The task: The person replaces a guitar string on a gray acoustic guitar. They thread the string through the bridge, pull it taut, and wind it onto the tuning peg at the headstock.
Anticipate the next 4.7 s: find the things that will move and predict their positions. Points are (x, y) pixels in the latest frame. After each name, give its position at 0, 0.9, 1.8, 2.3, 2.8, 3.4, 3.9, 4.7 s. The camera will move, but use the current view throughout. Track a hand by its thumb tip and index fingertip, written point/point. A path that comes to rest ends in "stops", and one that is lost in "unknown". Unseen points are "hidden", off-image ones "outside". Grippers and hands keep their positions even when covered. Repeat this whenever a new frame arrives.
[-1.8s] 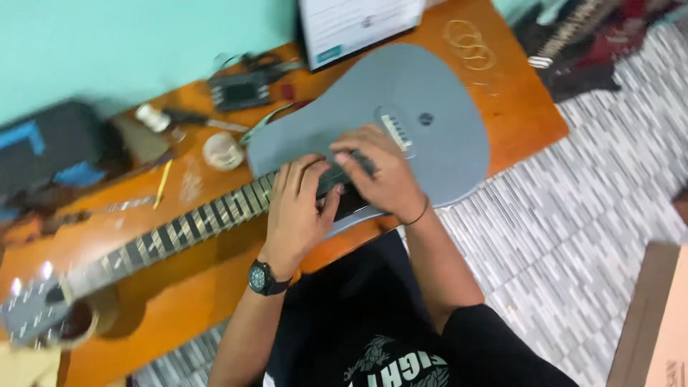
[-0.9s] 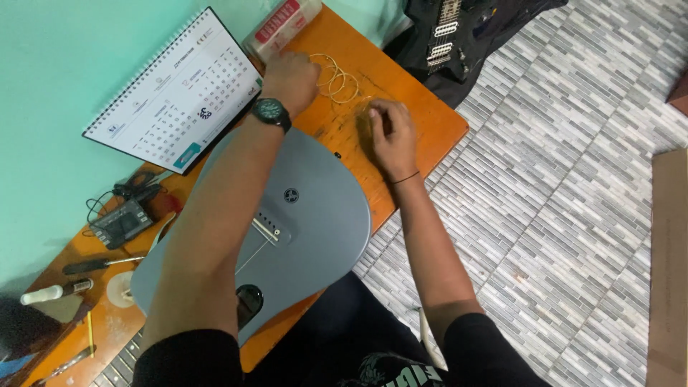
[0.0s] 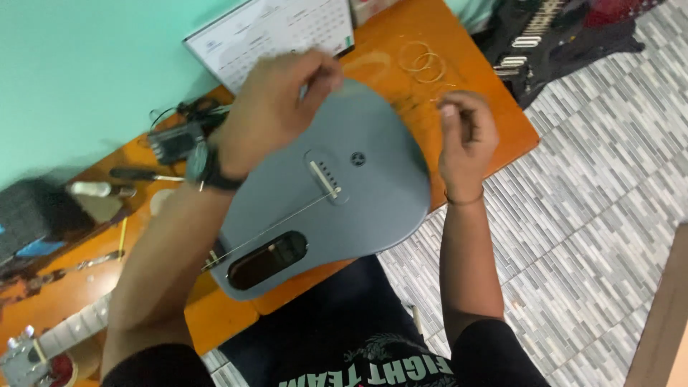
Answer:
brass guitar string: (363, 67) (147, 276) (150, 303) (147, 294) (127, 301) (144, 311) (142, 316) (144, 308)
left hand: (331, 75)/(334, 84) (158, 283)/(168, 247) (156, 292)/(155, 265) (148, 282)/(152, 265) (146, 285)/(138, 270) (157, 285)/(179, 278) (133, 297)/(152, 291) (155, 274)/(171, 270)
right hand: (450, 105)/(445, 100) (198, 225)/(196, 231) (185, 259)/(175, 246) (185, 270)/(174, 250) (171, 271)/(157, 273) (180, 255)/(174, 256) (183, 261)/(177, 244) (200, 280)/(186, 267)

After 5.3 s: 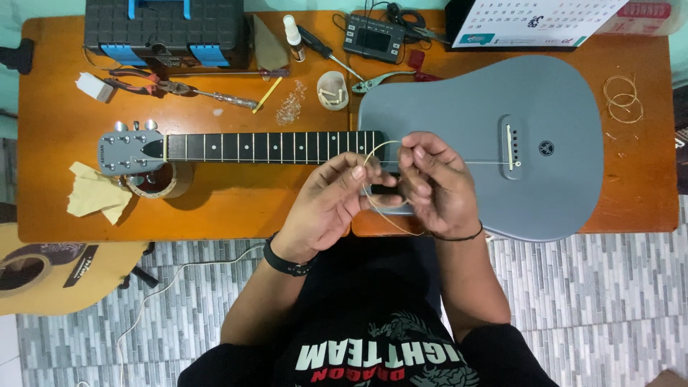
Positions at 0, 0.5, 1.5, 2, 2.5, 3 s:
brass guitar string: (389, 185) (404, 137) (358, 125) (384, 137) (365, 175) (394, 219)
left hand: (363, 168)/(371, 171) (378, 189)/(391, 173) (292, 155)/(302, 152) (206, 172)/(218, 169) (117, 193)/(129, 179) (414, 105)/(417, 106)
right hand: (417, 152)/(406, 139) (433, 145)/(431, 130) (429, 119)/(428, 109) (480, 103)/(488, 96) (481, 90)/(492, 70) (477, 93)/(474, 79)

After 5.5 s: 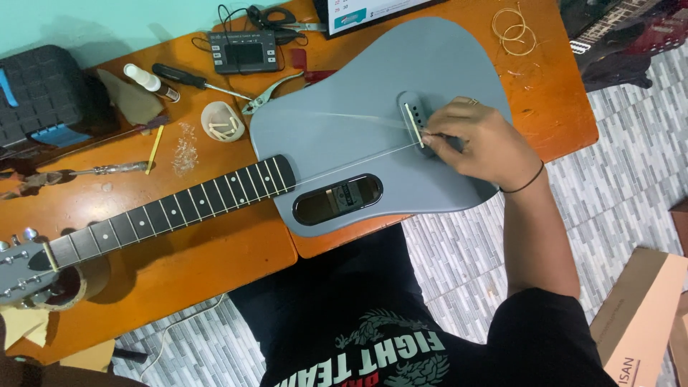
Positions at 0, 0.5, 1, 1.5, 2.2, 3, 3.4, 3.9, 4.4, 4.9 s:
brass guitar string: (312, 116) (290, 127) (268, 193) (245, 192) (274, 262) (290, 274) (286, 278) (315, 286) (356, 268) (342, 239)
right hand: (426, 135)/(421, 141) (421, 131)/(417, 132) (425, 136)/(425, 139) (423, 140)/(421, 134) (226, 120)/(229, 117) (216, 122)/(231, 118) (223, 118)/(230, 122) (221, 80)/(230, 84) (473, 129)/(467, 122) (462, 116)/(466, 115)

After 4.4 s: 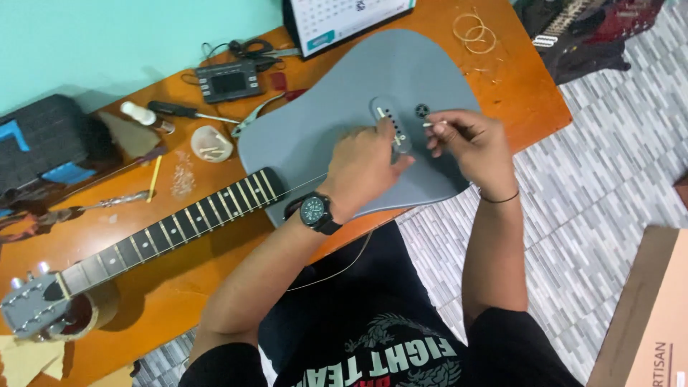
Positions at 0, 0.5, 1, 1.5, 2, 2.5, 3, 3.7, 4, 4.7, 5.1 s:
brass guitar string: (344, 270) (326, 242) (225, 266) (219, 269) (214, 272) (209, 275) (207, 280) (201, 286) (201, 286) (317, 240) (372, 134)
white bridge pin: (431, 125) (420, 120) (422, 118) (413, 122) (408, 123) (408, 125) (403, 129) stops
left hand: (408, 158)/(386, 144) (389, 123)/(384, 123) (394, 127)/(395, 118) (376, 140)/(389, 128) (381, 130)/(386, 125) (384, 132)/(385, 126) (386, 130)/(390, 128) (392, 126)/(389, 122) (388, 125)/(389, 123) (376, 119)/(371, 125) (361, 133)/(360, 135)
right hand: (436, 125)/(429, 120) (423, 115)/(426, 113) (423, 117)/(431, 109) (416, 120)/(419, 119) (416, 118)/(414, 117) (413, 119)/(414, 118) (407, 125)/(399, 126) (408, 124)/(402, 129) (403, 128)/(401, 125) (399, 136)/(397, 130) (400, 132)/(402, 118)

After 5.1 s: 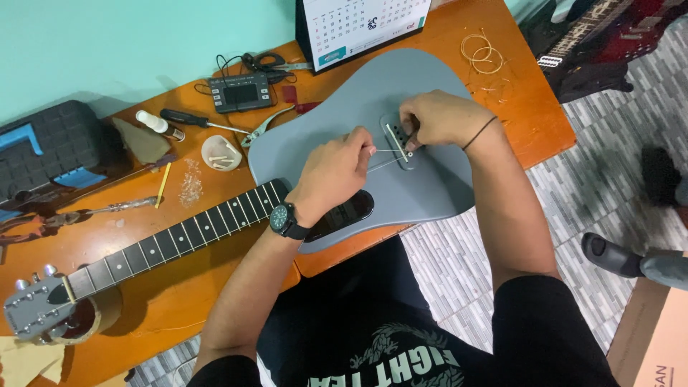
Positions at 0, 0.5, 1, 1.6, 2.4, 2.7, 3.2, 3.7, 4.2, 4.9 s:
brass guitar string: (378, 151) (353, 156) (235, 197) (91, 259) (267, 227) (258, 233) (253, 239) (270, 230) (263, 232) (229, 255)
roll of tan tape: (86, 318) (86, 318) (86, 318) (86, 318) (86, 318) (76, 319) (101, 296) stops
gray acoustic guitar: (333, 171) (333, 171) (333, 171) (333, 171) (321, 173) (325, 167) (318, 175) (325, 173) (311, 185) (297, 197)
left hand: (368, 149)/(367, 150) (341, 158)/(341, 159) (178, 216)/(180, 216) outside outside (82, 322)/(16, 363) (113, 294)/(37, 345) (108, 295)/(30, 349) (8, 364)/outside outside
right hand: (406, 148)/(408, 134) (411, 147)/(411, 138) (362, 155)/(365, 148) (134, 241)/(150, 240) (33, 284)/(48, 277) (28, 280)/(38, 273) (21, 289)/(31, 280) (39, 277)/(53, 270) (19, 290)/(31, 285) outside/(1, 332)

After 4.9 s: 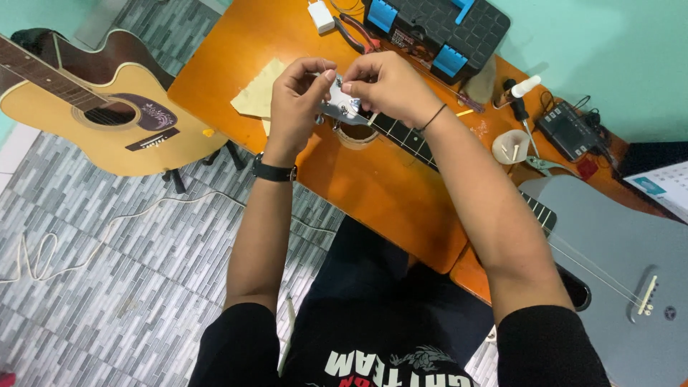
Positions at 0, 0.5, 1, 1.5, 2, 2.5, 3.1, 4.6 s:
brass guitar string: (559, 240) (553, 241) (547, 240) (543, 236) (545, 235) (548, 234) (548, 236) (545, 242)
left hand: (332, 73)/(332, 67) (325, 72)/(322, 70) (314, 85)/(315, 90) (315, 85)/(317, 97) (310, 96)/(316, 94) (319, 104)/(323, 97) stops
right hand: (342, 88)/(343, 91) (325, 78)/(333, 81) (321, 85)/(325, 86) (329, 89)/(318, 88) (338, 98)/(332, 97) (340, 96)/(330, 98) (334, 101)/(329, 97) (329, 104)/(329, 99)

